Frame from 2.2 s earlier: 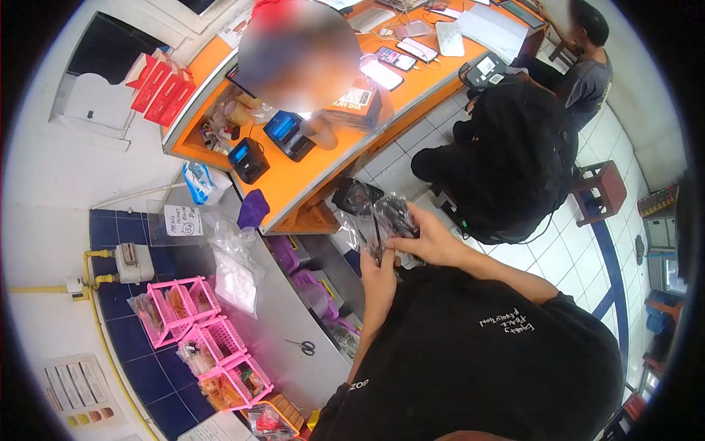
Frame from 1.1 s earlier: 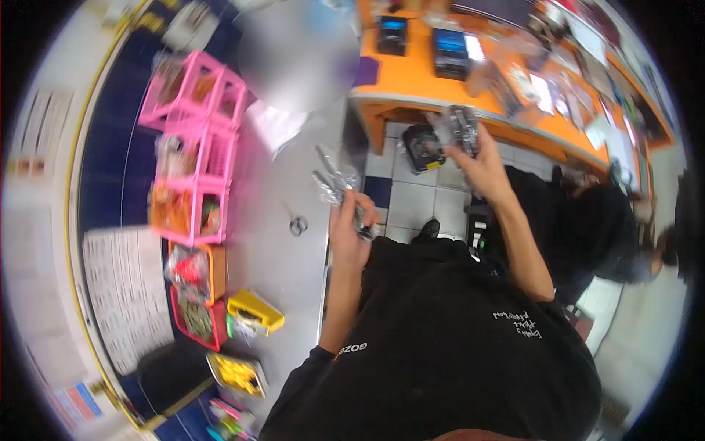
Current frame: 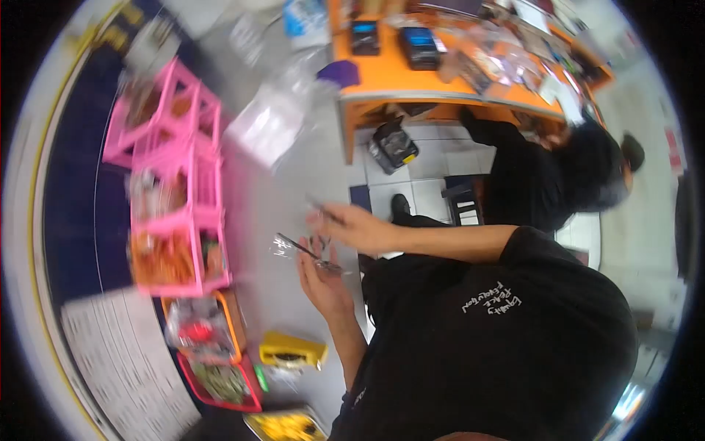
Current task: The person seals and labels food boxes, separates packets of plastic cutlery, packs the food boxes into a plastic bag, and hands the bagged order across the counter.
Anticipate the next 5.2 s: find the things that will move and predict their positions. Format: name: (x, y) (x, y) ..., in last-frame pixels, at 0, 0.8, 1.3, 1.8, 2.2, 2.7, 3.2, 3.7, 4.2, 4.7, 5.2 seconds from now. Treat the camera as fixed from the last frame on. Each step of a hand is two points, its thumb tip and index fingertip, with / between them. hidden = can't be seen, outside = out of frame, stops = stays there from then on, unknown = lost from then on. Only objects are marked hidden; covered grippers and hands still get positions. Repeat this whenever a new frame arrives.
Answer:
small bunch of wrapped black cutlery: (310, 252) (523, 41) hidden hidden hidden hidden hidden hidden hidden hidden hidden
clear plastic bag with orange food boxes: (471, 71) (472, 72) (466, 78) (461, 77) (461, 80) (471, 82) (471, 90) (471, 89) (463, 90) (488, 109) (482, 176)
left hand: (300, 256)/(302, 240) (498, 37)/(497, 22) (488, 25)/(489, 26) (489, 27)/(490, 24) (500, 35)/(498, 34) (519, 53)/(517, 54) (515, 59)/(519, 59) (513, 58)/(514, 52) (524, 68)/(526, 69) (519, 74)/(515, 53) (501, 143)/(501, 114)
right hand: (317, 226)/(310, 221) (515, 35)/(509, 37) (480, 54)/(483, 55) (522, 85)/(521, 81) (525, 83)/(524, 81) (535, 62)/(535, 67) (524, 64)/(523, 60) (520, 54)/(516, 48) (498, 63)/(503, 58) (527, 69)/(527, 64) (516, 121)/(509, 117)

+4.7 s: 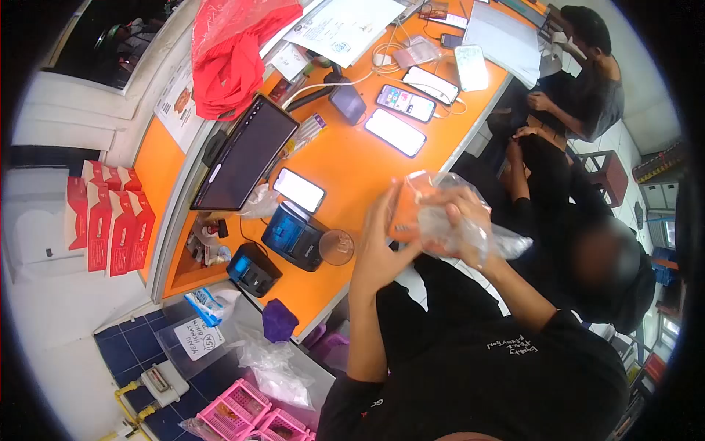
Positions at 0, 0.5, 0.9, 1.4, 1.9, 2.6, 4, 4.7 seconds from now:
clear plastic bag with orange food boxes: (424, 212) (461, 345) (422, 427) outside outside outside outside outside
left hand: (426, 241)/(395, 191) (443, 368)/(433, 322) (437, 440)/(389, 429) outside outside outside outside outside
right hand: (432, 230)/(427, 210) (436, 392)/(430, 382) (428, 434)/(427, 427) outside outside outside outside outside

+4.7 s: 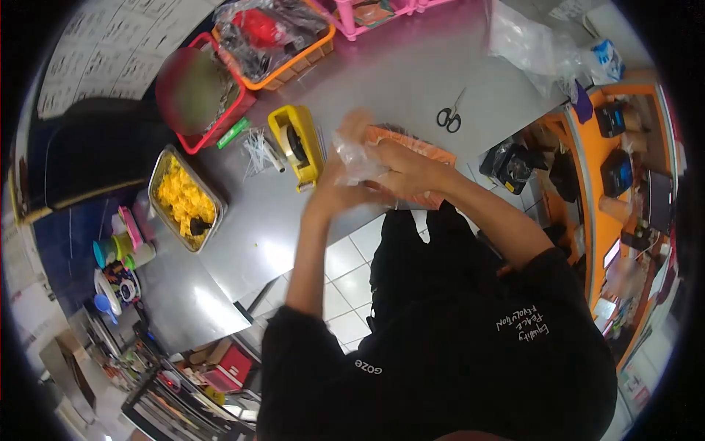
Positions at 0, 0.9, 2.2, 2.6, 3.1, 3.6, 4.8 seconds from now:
clear plastic bag with orange food boxes: (403, 163) (400, 132) (380, 123) (377, 129) (382, 131) (400, 125) (407, 132)
thin white zip tie: hidden hidden hidden (247, 134) (398, 103) (394, 121) (402, 133)
left hand: (394, 191)/(366, 126) (380, 164)/(362, 149) (384, 152)/(383, 138) (390, 159)/(388, 140) (382, 146)/(386, 130) (386, 141)/(397, 126) (396, 135)/(387, 125)
right hand: (368, 174)/(353, 168) (392, 105)/(378, 97) (259, 141)/(260, 131) (256, 136)/(263, 133) (401, 106)/(401, 102) (407, 134)/(401, 122) (410, 147)/(411, 142)

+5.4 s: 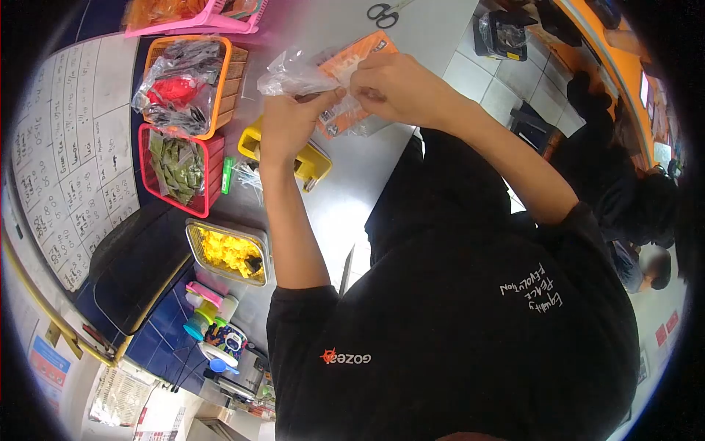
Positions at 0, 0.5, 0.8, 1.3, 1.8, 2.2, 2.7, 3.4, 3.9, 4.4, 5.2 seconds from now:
clear plastic bag with orange food boxes: (355, 84) (354, 84) (357, 83) (363, 81) (362, 83) (367, 72) (372, 79) (378, 91) (362, 83) (371, 72) hidden
left hand: (343, 92)/(333, 88) (344, 92)/(334, 86) (340, 91)/(333, 84) (340, 83)/(335, 79) (337, 89)/(331, 85) (330, 87)/(325, 96) (347, 99)/(342, 82) (345, 102)/(353, 91) (305, 97)/(298, 89) (392, 36)/(388, 42) unknown
right hand: (365, 96)/(367, 93) (359, 97)/(362, 93) (356, 105)/(356, 96) (356, 110)/(351, 97) (361, 112)/(358, 106) (359, 103)/(338, 91) (364, 110)/(366, 100) (370, 99)/(377, 99) (380, 89)/(374, 86) (324, 79)/(318, 71) unknown

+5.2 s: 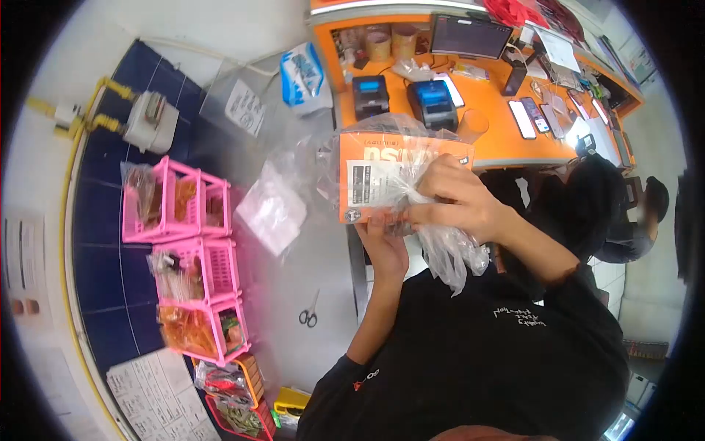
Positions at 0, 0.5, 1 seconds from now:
clear plastic bag with orange food boxes: (399, 176) (467, 33) outside
left hand: (373, 212)/(368, 194) (451, 65)/(427, 61) outside
right hand: (431, 235)/(410, 217) (505, 54)/(494, 38) outside

